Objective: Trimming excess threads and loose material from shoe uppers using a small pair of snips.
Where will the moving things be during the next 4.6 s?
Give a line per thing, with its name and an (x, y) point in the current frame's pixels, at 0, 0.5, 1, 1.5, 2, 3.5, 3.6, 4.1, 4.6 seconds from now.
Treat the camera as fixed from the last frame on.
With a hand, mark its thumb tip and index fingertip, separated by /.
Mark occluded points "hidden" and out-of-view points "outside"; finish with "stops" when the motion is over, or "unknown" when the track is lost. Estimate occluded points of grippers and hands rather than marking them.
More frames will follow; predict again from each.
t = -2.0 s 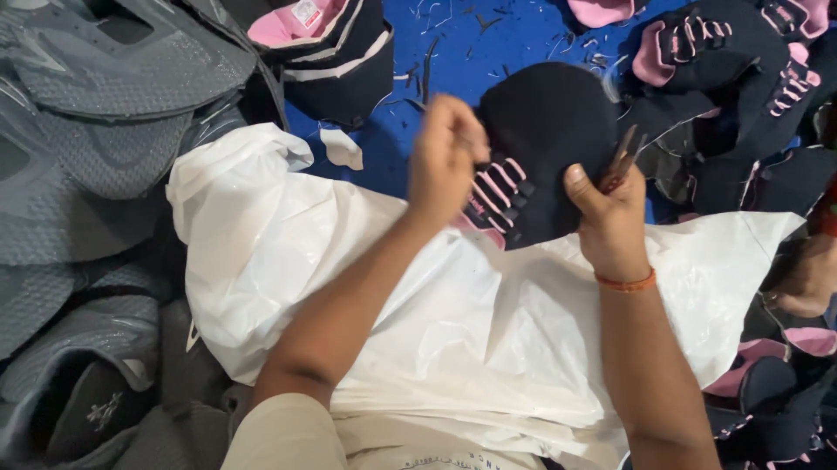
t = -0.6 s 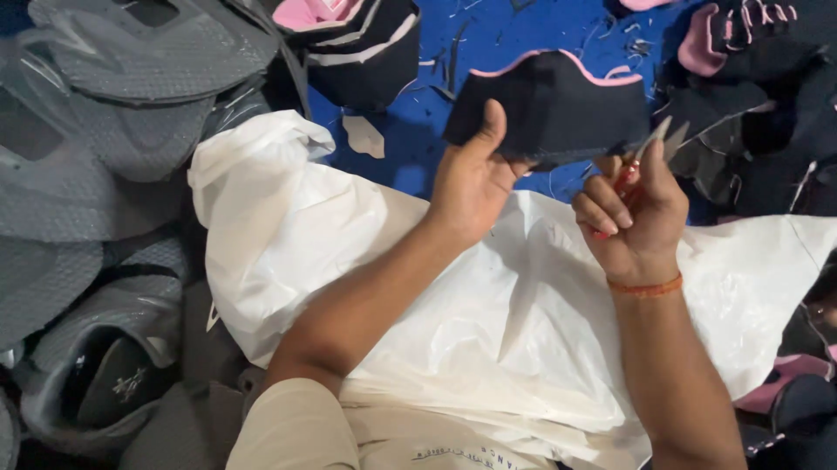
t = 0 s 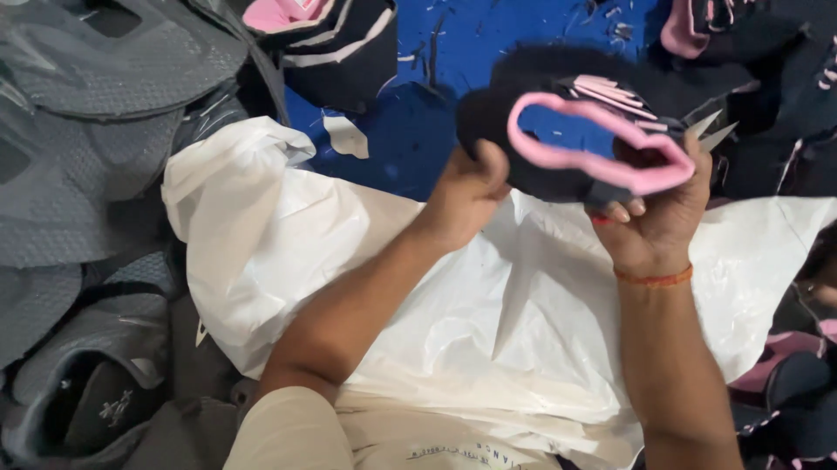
black shoe upper with pink laces: (575, 124) (577, 121) (561, 123) (557, 119) (566, 134) (594, 138) (596, 138) (599, 141) (583, 147)
small thread snips with red handle: (700, 140) (690, 172) (685, 175) (663, 167) (689, 152) (736, 166) (739, 163) (744, 170) (727, 164)
left hand: (487, 181)/(498, 185) (490, 136)/(504, 127) (498, 132)/(471, 65) (540, 194)/(557, 182) (510, 182)/(513, 184) (543, 220)/(557, 199) (547, 219)/(540, 203) (554, 225)/(560, 189) (539, 228)/(535, 185)
right hand: (710, 133)/(661, 143) (630, 169)/(634, 121) (623, 168)/(640, 111) (601, 163)/(603, 139) (638, 139)/(642, 106) (692, 150)/(684, 121) (690, 151)/(680, 123) (705, 154)/(693, 130) (678, 151)/(676, 140)

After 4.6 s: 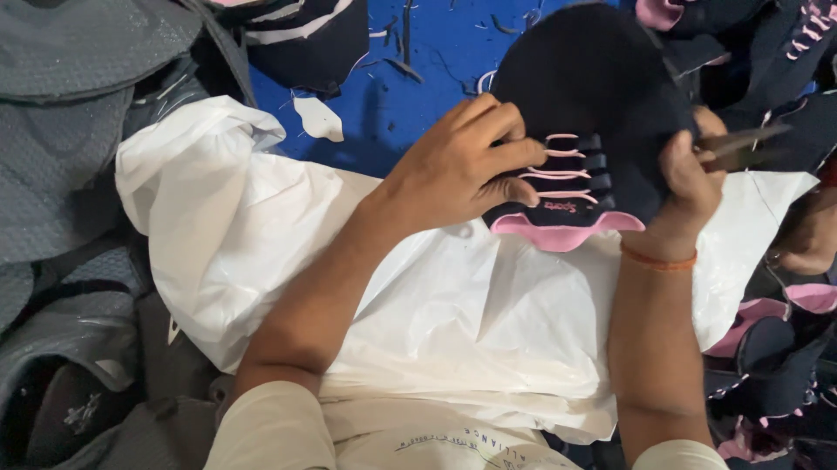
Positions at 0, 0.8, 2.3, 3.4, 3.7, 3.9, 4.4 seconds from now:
black shoe upper with pink laces: (586, 124) (577, 139) (573, 134) (584, 121) (594, 121) (576, 123) (518, 127)
small thread snips with red handle: (726, 146) (721, 157) (710, 146) (723, 140) (751, 149) (734, 150) (610, 139)
left hand: (541, 209)/(538, 163) (538, 178)/(535, 150) (542, 190)/(533, 180) (552, 203)/(537, 190) (518, 115)/(451, 24) (522, 194)/(540, 131) (513, 161)/(528, 116)
right hand: (678, 130)/(675, 120) (674, 156)/(675, 128) (671, 136)/(659, 119) (680, 129)/(673, 108) (732, 138)/(704, 85) (699, 149)/(678, 105) (587, 132)/(564, 116)

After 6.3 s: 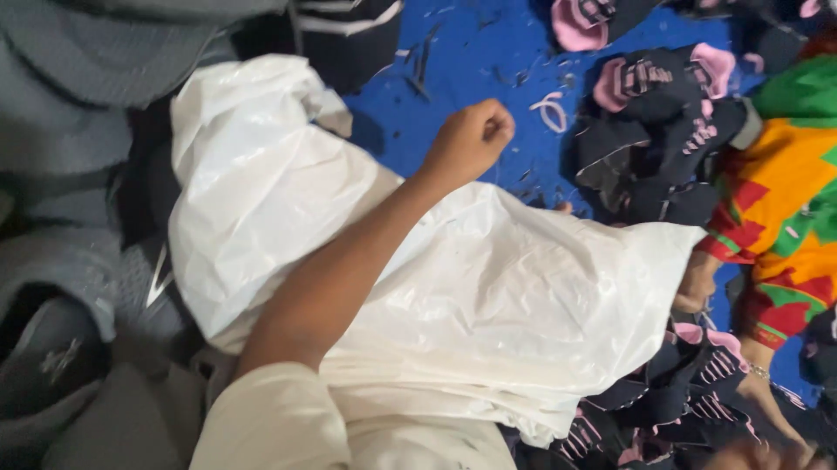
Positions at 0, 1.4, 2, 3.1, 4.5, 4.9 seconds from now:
black shoe upper with pink laces: hidden (628, 8) (621, 98) (650, 81) (653, 81) (619, 77)
small thread snips with red handle: hidden (760, 83) (697, 155) (692, 158) (687, 174) (642, 169)
left hand: (507, 131)/(504, 129) (547, 4)/outside (548, 57)/(542, 30) (547, 83)/(551, 85) (568, 108)/(574, 96) (513, 53)/(517, 38)
right hand: outside (669, 88)/(686, 62) (631, 156)/(633, 119) (644, 131)/(647, 114) (639, 157)/(652, 119) (597, 162)/(607, 141)

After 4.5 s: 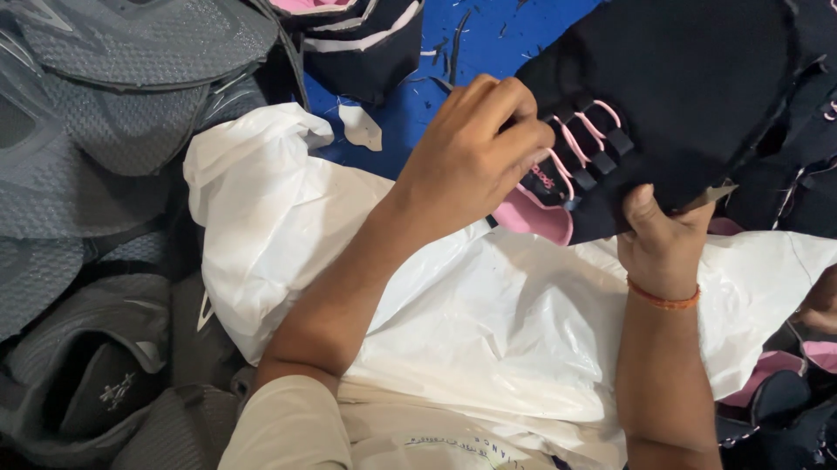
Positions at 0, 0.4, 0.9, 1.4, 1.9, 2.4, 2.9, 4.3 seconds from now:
black shoe upper with pink laces: (641, 111) (608, 107) (634, 104) (655, 118) (606, 123) (593, 133) (589, 147) (582, 163)
small thread snips with red handle: (700, 201) (654, 193) (691, 212) (757, 218) (667, 215) (659, 217) (662, 224) (696, 179)
left hand: (541, 152)/(541, 144) (483, 102)/(482, 90) (536, 139)/(518, 108) (435, 66)/(443, 54) (538, 158)/(544, 149) (529, 158)/(531, 155) (522, 142)/(518, 137) (550, 210)/(549, 184)
right hand: (641, 186)/(660, 140) (603, 188)/(615, 163) (624, 202)/(653, 150) (670, 192)/(683, 142) (600, 214)/(609, 190) (587, 215)/(589, 199) (592, 228)/(593, 206) (644, 192)/(649, 151)

